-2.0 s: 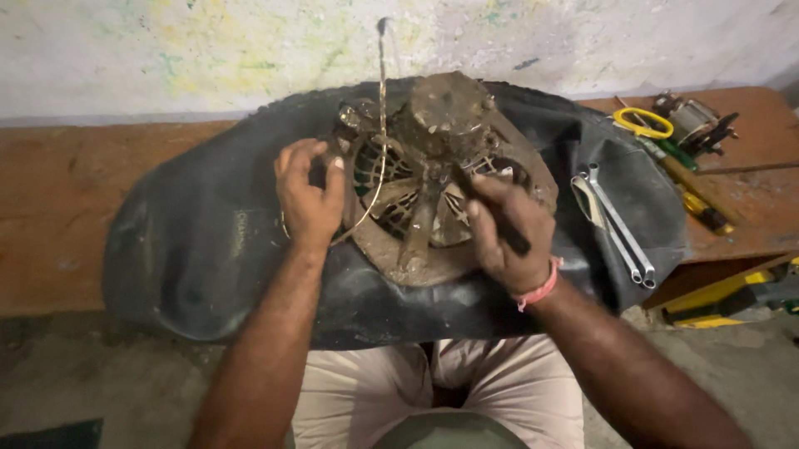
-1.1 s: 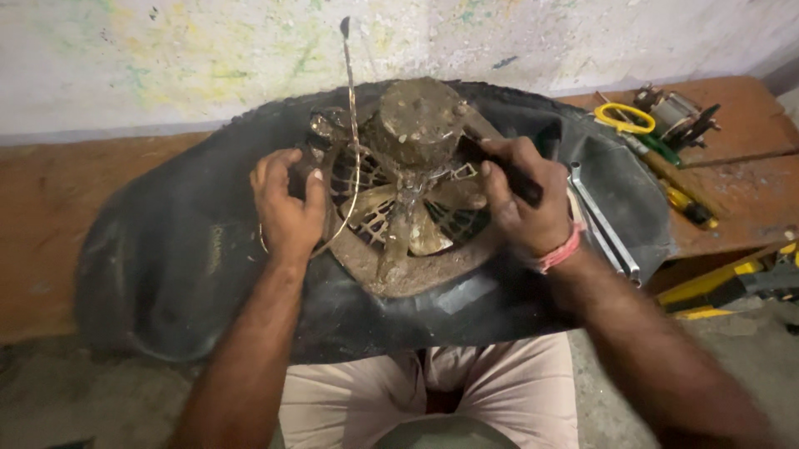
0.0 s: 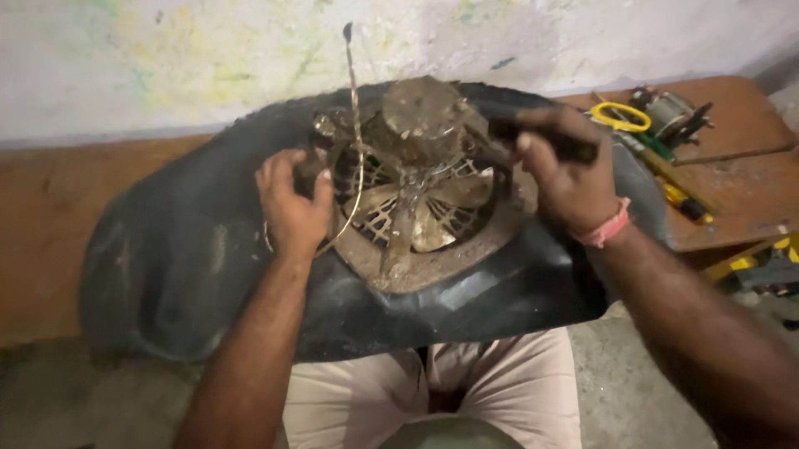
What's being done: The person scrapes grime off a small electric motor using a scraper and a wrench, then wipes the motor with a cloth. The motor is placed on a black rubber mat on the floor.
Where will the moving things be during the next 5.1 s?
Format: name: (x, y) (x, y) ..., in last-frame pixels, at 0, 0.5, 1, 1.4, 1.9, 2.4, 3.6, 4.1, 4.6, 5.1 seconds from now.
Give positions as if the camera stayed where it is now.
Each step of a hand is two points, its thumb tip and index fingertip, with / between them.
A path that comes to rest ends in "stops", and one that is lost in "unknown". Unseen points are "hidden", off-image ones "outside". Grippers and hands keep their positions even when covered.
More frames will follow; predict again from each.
dark flat scraper: (547, 138) (504, 123) (527, 120) (515, 146) (510, 143) (536, 135) (503, 144) (505, 149) (519, 129) (506, 135)
right hand: (523, 140)/(522, 122) (492, 131)/(484, 117) (510, 121)/(505, 108) (502, 150)/(495, 134) (494, 149)/(487, 137) (508, 133)/(506, 124) (488, 136)/(483, 135) (492, 136)/(491, 143) (498, 121)/(492, 126) (493, 122)/(487, 126)

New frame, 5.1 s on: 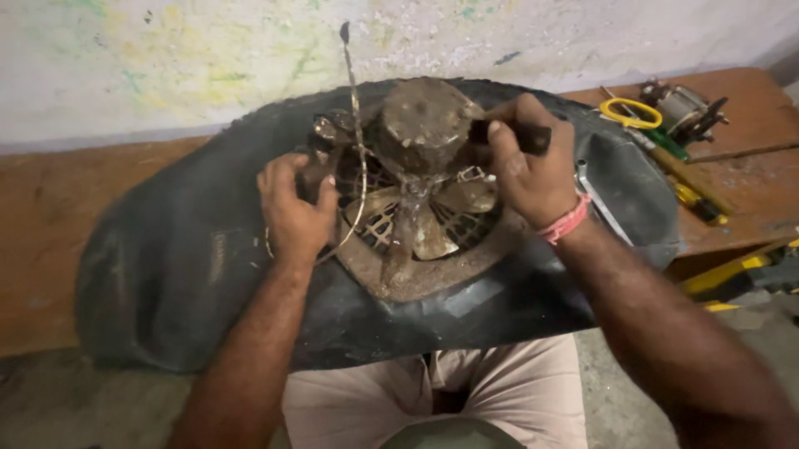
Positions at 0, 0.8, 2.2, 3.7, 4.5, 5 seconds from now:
dark flat scraper: (512, 135) (515, 135) (534, 154) (529, 125) (541, 155) (535, 160)
right hand: (498, 122)/(492, 126) (503, 126)/(495, 127) (516, 149)/(510, 146) (510, 128)/(505, 122) (524, 158)/(517, 146) (512, 161)/(505, 147)

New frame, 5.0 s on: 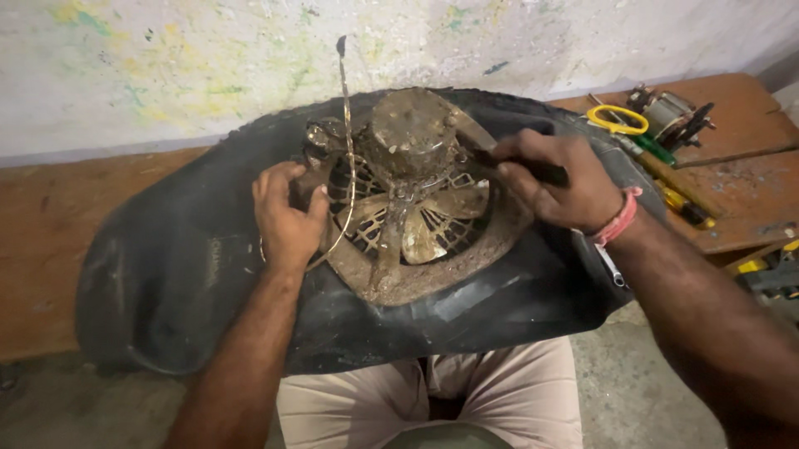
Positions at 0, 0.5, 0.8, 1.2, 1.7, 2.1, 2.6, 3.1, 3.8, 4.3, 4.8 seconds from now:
dark flat scraper: (522, 166) (506, 165) (504, 146) (545, 139) (501, 168) (515, 139) (533, 161) (507, 174) (544, 187) (508, 150) (530, 153)
right hand: (499, 167)/(493, 153) (485, 167)/(483, 149) (488, 148)/(485, 137) (517, 141)/(512, 137) (489, 165)/(487, 146) (496, 143)/(487, 135) (511, 158)/(503, 151) (485, 179)/(484, 164) (518, 193)/(510, 175) (501, 147)/(490, 136) (511, 156)/(503, 142)

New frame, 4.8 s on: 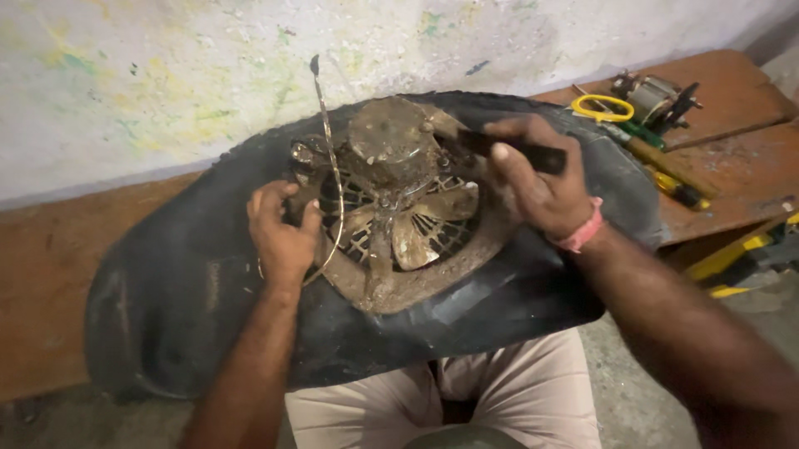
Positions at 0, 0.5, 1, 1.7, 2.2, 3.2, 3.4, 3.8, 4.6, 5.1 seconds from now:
dark flat scraper: (512, 150) (494, 142) (504, 153) (490, 172) (505, 166) (523, 144) (490, 159) (482, 152) (486, 166) (496, 169)
right hand: (493, 155)/(484, 142) (481, 141)/(472, 134) (493, 153)/(485, 141) (476, 174)/(470, 160) (488, 170)/(482, 157) (504, 149)/(495, 136) (480, 160)/(474, 147) (465, 153)/(461, 142) (478, 165)/(473, 150) (475, 177)/(472, 161)

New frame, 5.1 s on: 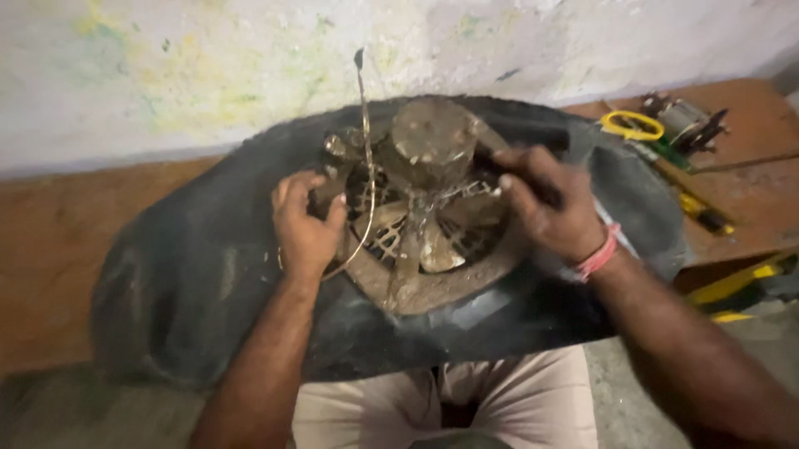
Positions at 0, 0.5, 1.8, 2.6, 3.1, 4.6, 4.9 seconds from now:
dark flat scraper: (527, 177) (551, 193) (522, 154) (634, 115) hidden hidden hidden
stained cream cloth: hidden hidden hidden hidden hidden (392, 114) (229, 307)
left hand: (339, 199)/(320, 179) (339, 201)/(321, 182) (339, 194)/(320, 172) (309, 176)/(296, 160) (305, 179)/(293, 163) (341, 221)/(321, 182) (254, 252)/(258, 221)
right hand: (504, 184)/(503, 167) (528, 187)/(521, 167) (516, 150)/(506, 141) (622, 123)/(616, 107) (537, 147)/(540, 130) (445, 163)/(416, 152) (252, 301)/(226, 256)

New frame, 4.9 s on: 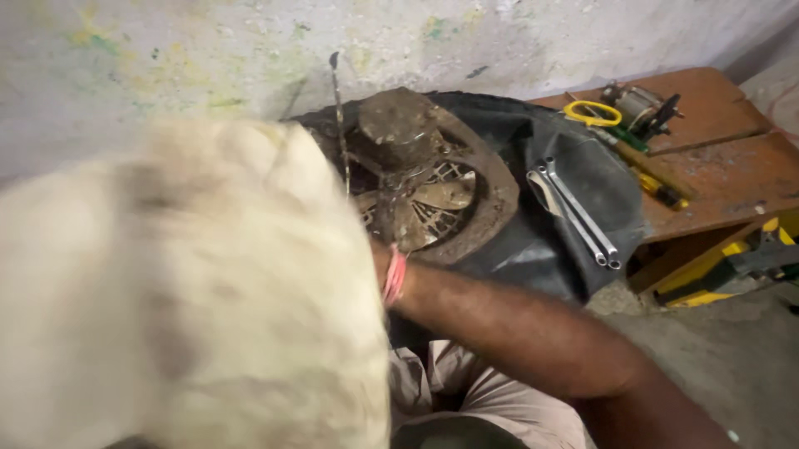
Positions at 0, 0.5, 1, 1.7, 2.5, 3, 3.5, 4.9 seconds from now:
stained cream cloth: (212, 293) (234, 263) (212, 269) (244, 229) (222, 231) stops
silver ring wrench: (583, 213) (583, 213) (583, 213) (580, 201) (518, 139) (504, 151) (513, 156) (464, 109)
left hand: (235, 243)/(240, 216) (201, 263)/(199, 228) (215, 281)/(210, 240) (247, 208)/(259, 173) (455, 237)/(462, 206) (448, 197)/(460, 167) (442, 209)/(460, 178) (447, 213)/(459, 182)
right hand: (228, 279)/(205, 241) (262, 216)/(239, 145) (305, 344)/(299, 313) (575, 207)/(578, 186) (502, 137)/(507, 138) (478, 144)/(484, 157) (473, 143)/(504, 167) (439, 106)/(455, 112)

